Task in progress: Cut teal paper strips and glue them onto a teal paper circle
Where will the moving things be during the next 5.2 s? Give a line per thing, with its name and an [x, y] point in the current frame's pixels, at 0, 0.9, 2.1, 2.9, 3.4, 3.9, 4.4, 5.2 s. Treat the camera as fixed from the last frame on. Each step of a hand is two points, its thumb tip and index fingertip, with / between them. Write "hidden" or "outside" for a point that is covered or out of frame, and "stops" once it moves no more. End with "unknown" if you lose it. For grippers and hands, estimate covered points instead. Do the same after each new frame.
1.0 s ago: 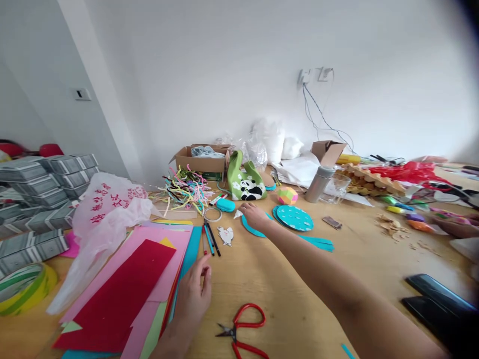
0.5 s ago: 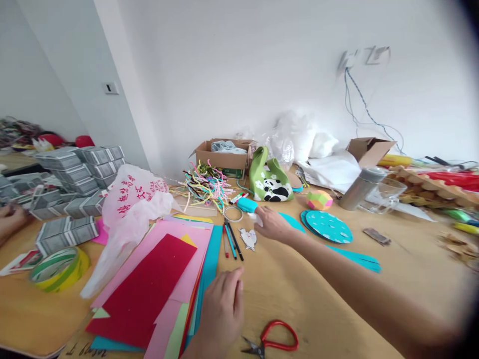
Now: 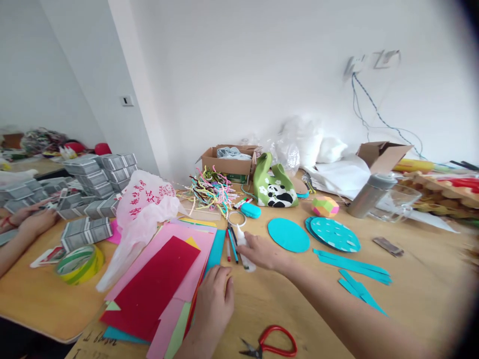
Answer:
white glue bottle: [244, 249] [267, 288] [267, 288] [267, 288] [267, 288] [292, 268] [285, 253] [285, 299]
plain teal paper circle: [289, 235] [289, 235] [289, 235] [289, 235] [289, 235] [289, 235] [289, 235] [277, 257]
bunch of red, teal and black pens: [233, 244] [233, 244] hidden [228, 215] stops
thin white tape roll: [237, 218] [232, 220] [199, 216] stops
left hand: [226, 278]/[233, 273] [234, 286]/[243, 282] [237, 289]/[246, 291] [236, 288]/[245, 289] [234, 286]/[240, 281] stops
right hand: [239, 248]/[242, 247] [238, 224]/[234, 226] unknown

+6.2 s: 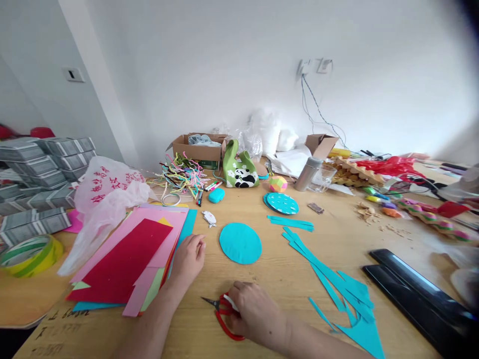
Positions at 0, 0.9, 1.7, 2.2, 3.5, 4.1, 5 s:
white glue bottle: [231, 301] [256, 230] [241, 242] [242, 244] [252, 238] [254, 238] [250, 209]
plain teal paper circle: [240, 243] [247, 253] [242, 254] stops
red-handled scissors: [224, 311] [254, 211] stops
left hand: [201, 244]/[207, 238] [232, 275]/[239, 266] [239, 244]/[233, 238] [237, 252]/[237, 243] [242, 258]/[241, 245] [244, 259]/[244, 250] [246, 280]/[248, 269]
right hand: [234, 316]/[234, 311] [247, 234]/[249, 234] [248, 239]/[241, 240] [249, 234]/[241, 237] [253, 229]/[249, 233] [255, 228]/[249, 231] [250, 201]/[248, 206]

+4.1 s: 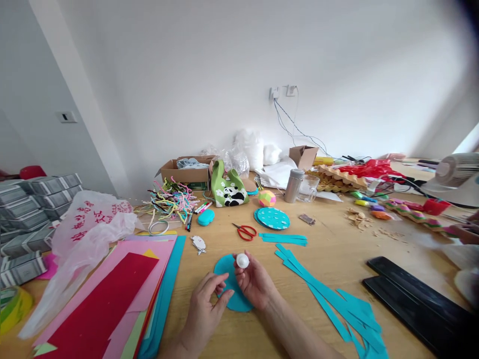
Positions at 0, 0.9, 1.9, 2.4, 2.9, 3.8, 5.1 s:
white glue bottle: [242, 261] [234, 230] [229, 239] [244, 231] [235, 238] [197, 265] [192, 273]
left hand: [230, 289]/[231, 277] [238, 314]/[239, 300] [239, 309]/[240, 290] [231, 298]/[231, 286] [225, 283]/[222, 278] [199, 263]/[198, 263] [201, 270]/[199, 265]
right hand: [243, 249]/[237, 254] [233, 222]/[233, 227] [223, 240]/[229, 241] [245, 223]/[244, 229] [237, 230]/[235, 234] [193, 221]/[191, 223] [251, 251]/[247, 250]

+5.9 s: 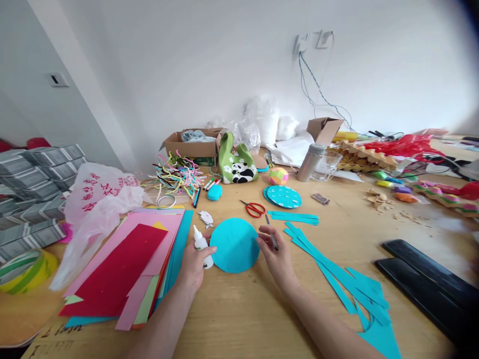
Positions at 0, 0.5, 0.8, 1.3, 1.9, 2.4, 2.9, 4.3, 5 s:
white glue bottle: [203, 248] [197, 236] [195, 237] [194, 240] stops
plain teal paper circle: [234, 245] [244, 245] [244, 245] [243, 250] [241, 253] stops
clear pen with black tip: [272, 234] [278, 234] [278, 234] [276, 232] [273, 230] [265, 241] [264, 245] [274, 242] [264, 246]
left hand: [218, 246]/[210, 237] [206, 239]/[195, 224] [207, 238]/[200, 230] [197, 237]/[173, 225] [239, 276]/[245, 267] [237, 276]/[244, 267] [238, 276]/[243, 267] [238, 275]/[244, 266] [244, 281]/[247, 266]
right hand: [258, 237]/[261, 232] [264, 234]/[267, 228] [264, 234]/[267, 229] [261, 236]/[264, 230] [273, 228]/[264, 225] [254, 235]/[251, 241] [249, 242]/[253, 248] [258, 237]/[260, 239] [250, 244]/[254, 250]

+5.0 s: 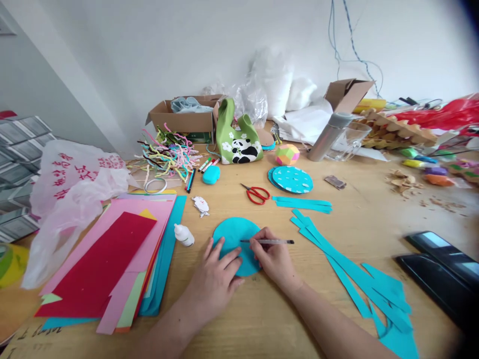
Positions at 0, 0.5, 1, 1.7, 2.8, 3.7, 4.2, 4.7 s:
plain teal paper circle: [239, 246] [239, 246] [239, 246] [240, 237] [235, 239] stops
clear pen with black tip: [267, 241] [266, 242] [289, 239] [296, 237] [268, 266] [265, 262] stops
left hand: [241, 279]/[246, 262] [241, 282]/[245, 262] [243, 282]/[246, 263] [221, 251]/[213, 229] [226, 249]/[225, 233] stops
right hand: [250, 239]/[254, 245] [249, 239]/[254, 246] [270, 228]/[274, 234] [279, 226]/[279, 229] [248, 255]/[252, 258] [246, 252]/[248, 254] stops

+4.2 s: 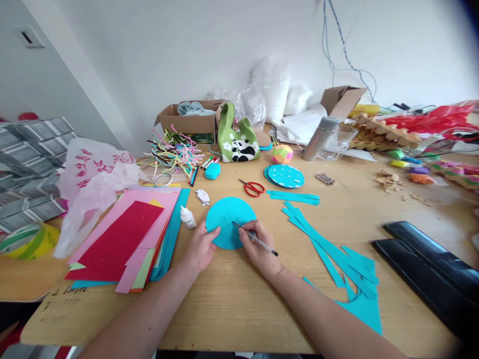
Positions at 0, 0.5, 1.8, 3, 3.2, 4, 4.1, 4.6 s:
clear pen with black tip: [256, 238] [256, 238] [279, 231] [260, 240] stops
right hand: [241, 231]/[243, 233] [241, 231]/[243, 233] [266, 216]/[262, 211] [243, 231]/[239, 228] [241, 232]/[241, 233] stops

